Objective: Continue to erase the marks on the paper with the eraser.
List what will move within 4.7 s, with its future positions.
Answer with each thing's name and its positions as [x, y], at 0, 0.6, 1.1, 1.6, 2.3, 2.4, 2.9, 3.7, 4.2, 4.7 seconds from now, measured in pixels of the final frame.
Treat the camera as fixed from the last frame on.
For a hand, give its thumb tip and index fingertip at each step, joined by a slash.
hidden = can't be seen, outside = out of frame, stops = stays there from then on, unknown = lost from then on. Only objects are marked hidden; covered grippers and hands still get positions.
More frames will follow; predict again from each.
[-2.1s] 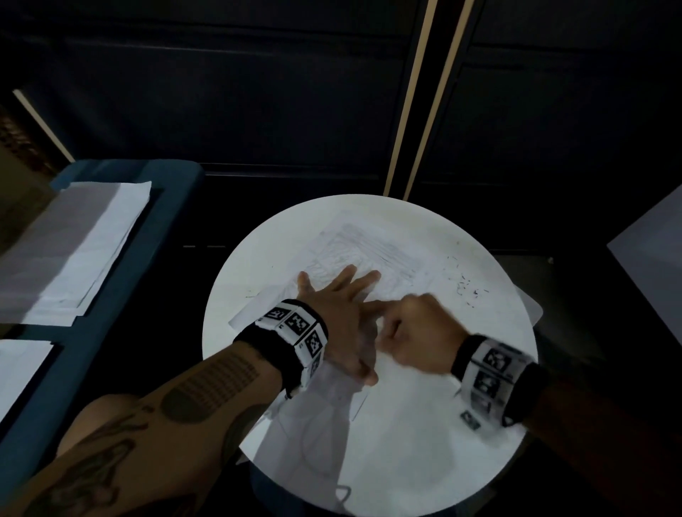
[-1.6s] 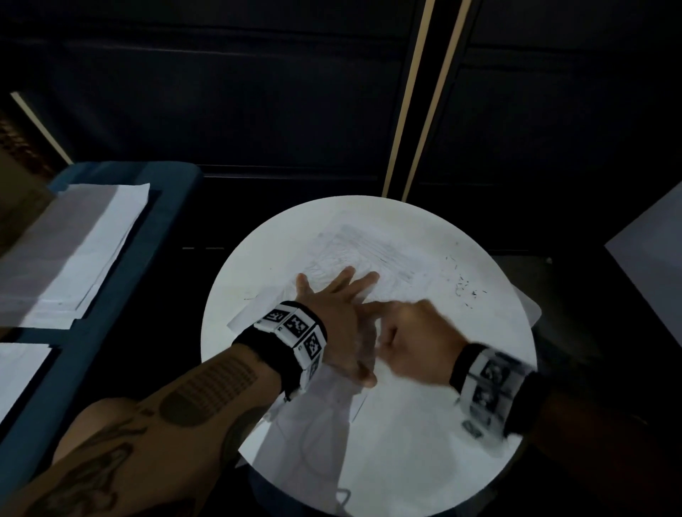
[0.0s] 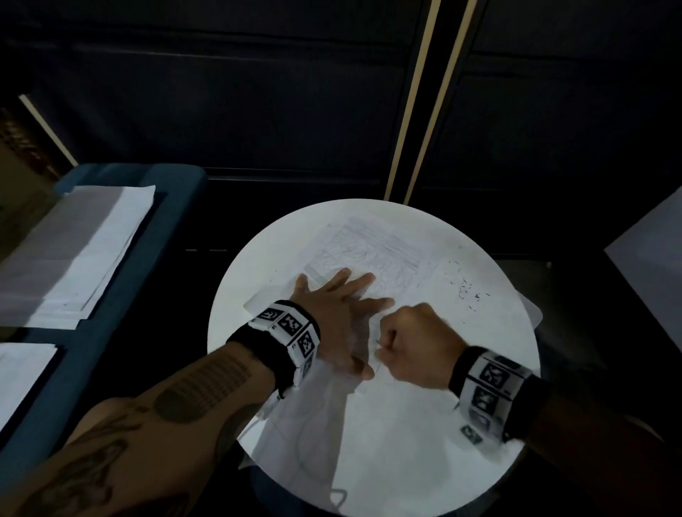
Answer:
small white eraser: hidden hidden hidden hidden hidden hidden hidden hidden [411, 313] [431, 311]
left hand: [371, 375]/[390, 295] [374, 375]/[396, 303] [379, 374]/[399, 297] [381, 373]/[397, 295] [378, 378]/[394, 297] [378, 377]/[396, 295] [377, 378]/[399, 296] [378, 378]/[393, 287] [358, 381]/[381, 291] [404, 324]/[386, 314]
right hand: [381, 349]/[391, 358] [398, 320]/[411, 330] [385, 333]/[397, 341] [394, 312]/[405, 320] [379, 343]/[391, 351] [387, 335]/[399, 342] [383, 348]/[395, 355] [387, 334]/[400, 340] [409, 316]/[414, 320] [434, 312]/[433, 318]

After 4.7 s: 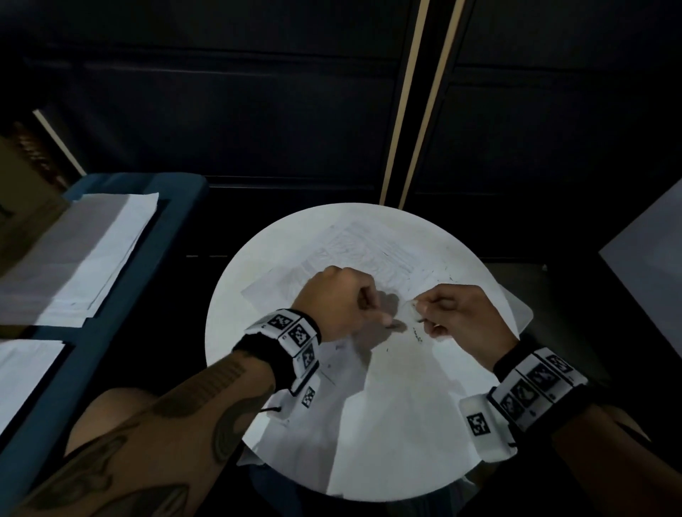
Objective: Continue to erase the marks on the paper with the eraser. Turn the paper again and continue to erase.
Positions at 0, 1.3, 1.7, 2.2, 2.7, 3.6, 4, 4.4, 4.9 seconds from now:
pencil-marked sheet of paper: [337, 286] [347, 283] [343, 280] [379, 238] [364, 219] [296, 200] [288, 203] [269, 213] [259, 209]
small white eraser: [416, 305] [442, 315] [444, 318] [445, 318] [444, 318] [367, 312] [378, 294] [448, 283] [427, 274]
left hand: [390, 318]/[373, 308] [300, 293]/[250, 261] [298, 283]/[263, 272] [340, 231]/[324, 245] [317, 221]/[305, 242] [249, 223]/[247, 243] [243, 227]/[243, 244] [228, 240]/[229, 255] [219, 238]/[220, 252]
right hand: [419, 306]/[417, 312] [446, 319]/[440, 321] [448, 322]/[441, 323] [447, 320]/[444, 324] [445, 322]/[441, 325] [359, 321]/[356, 315] [370, 299]/[364, 290] [442, 284]/[436, 272] [420, 279]/[418, 268]

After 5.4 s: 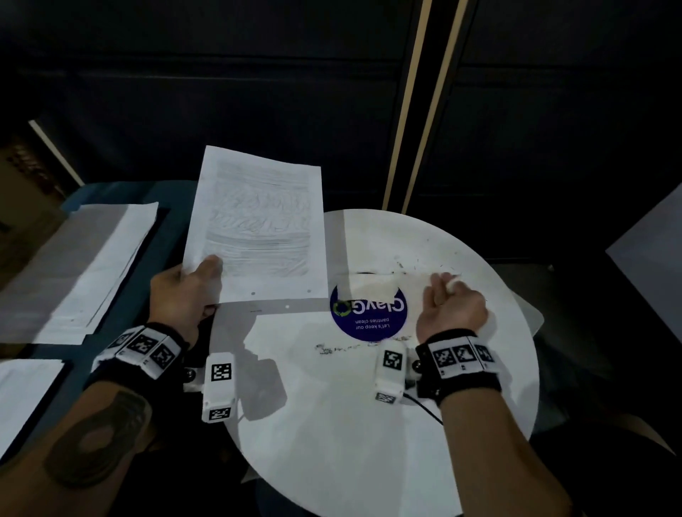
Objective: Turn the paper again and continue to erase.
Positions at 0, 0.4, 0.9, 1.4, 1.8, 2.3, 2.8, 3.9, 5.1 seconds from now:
pencil-marked sheet of paper: [259, 229] [263, 224] [265, 235] [294, 268] [296, 270] [296, 269] [298, 269] [332, 309] [337, 324]
small white eraser: [453, 282] [420, 273] [422, 282] [433, 261] [435, 255] [455, 242] [466, 252] hidden hidden
left hand: [220, 259]/[220, 274] [224, 255]/[227, 266] [226, 265]/[226, 276] [245, 280]/[241, 290] [250, 282]/[242, 293] [249, 282]/[243, 295] [250, 280]/[244, 294] [351, 369]/[356, 321] [377, 409]/[397, 306]
right hand: [449, 288]/[444, 275] [417, 280]/[412, 269] [415, 289]/[412, 275] [431, 265]/[423, 256] [442, 260]/[427, 253] [453, 241]/[439, 238] [466, 256]/[459, 252] [425, 353]/[428, 344] [418, 325]/[425, 335]

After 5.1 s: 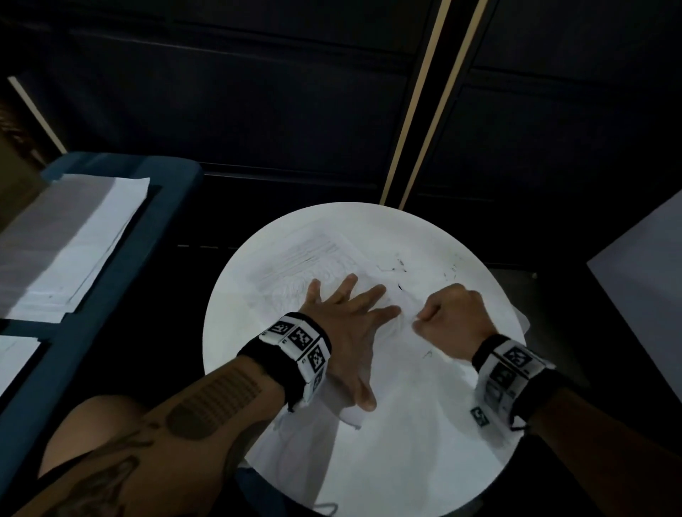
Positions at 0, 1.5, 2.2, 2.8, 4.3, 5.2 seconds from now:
left hand: [372, 406]/[396, 303] [401, 390]/[414, 313] [402, 393]/[412, 317] [402, 394]/[413, 317] [402, 391]/[408, 305] [403, 389]/[407, 306]
right hand: [417, 324]/[425, 334] [407, 363]/[414, 371] [403, 352]/[414, 361] [407, 339]/[420, 348] [416, 321]/[426, 329] [403, 337]/[410, 345]

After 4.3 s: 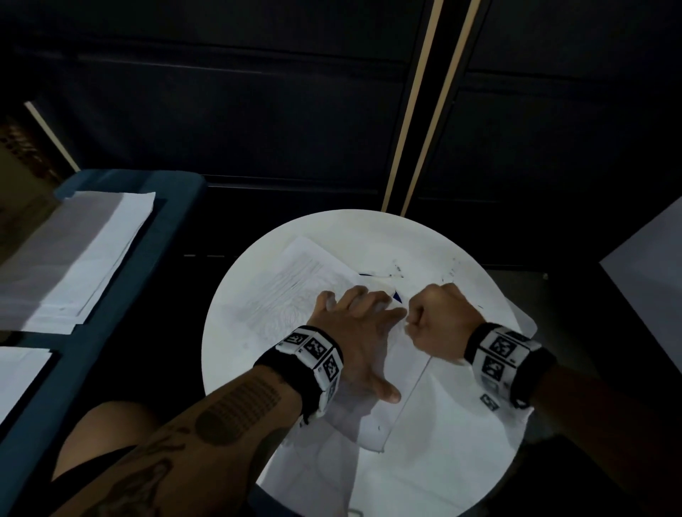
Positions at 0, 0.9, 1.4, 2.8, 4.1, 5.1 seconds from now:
pencil-marked sheet of paper: [328, 336] [327, 336] [327, 334] [331, 327] [335, 323] [328, 332]
left hand: [398, 398]/[404, 311] [398, 396]/[403, 312] [399, 397]/[407, 313] [378, 403]/[387, 308] [383, 399]/[397, 310] [375, 412]/[402, 316]
right hand: [411, 328]/[421, 336] [398, 344]/[404, 352] [405, 328]/[415, 331] [394, 332]/[402, 338] [426, 356]/[432, 354] [397, 336]/[407, 338]

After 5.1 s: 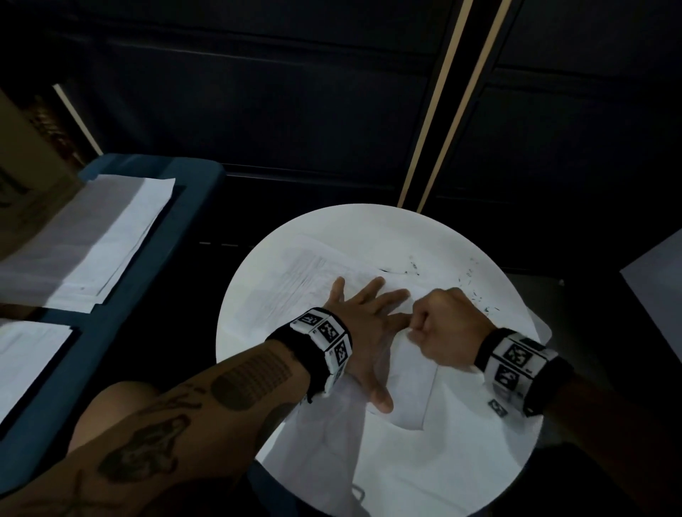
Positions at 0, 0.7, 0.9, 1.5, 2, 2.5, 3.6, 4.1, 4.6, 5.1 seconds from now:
pencil-marked sheet of paper: [341, 325] [342, 326] [342, 324] [341, 326] [341, 326] [345, 322] [348, 311] stops
left hand: [385, 409]/[416, 314] [385, 409]/[414, 312] [387, 410]/[418, 312] [385, 408]/[416, 311] [385, 408]/[415, 312] [385, 399]/[414, 303] [395, 389]/[404, 306] stops
right hand: [411, 334]/[422, 337] [402, 355]/[413, 362] [414, 327]/[425, 330] [415, 330]/[424, 332] [409, 342]/[419, 345] [406, 337]/[415, 342] [377, 363]/[395, 374] [399, 342]/[402, 340] [386, 365]/[394, 373] [399, 339]/[407, 342]

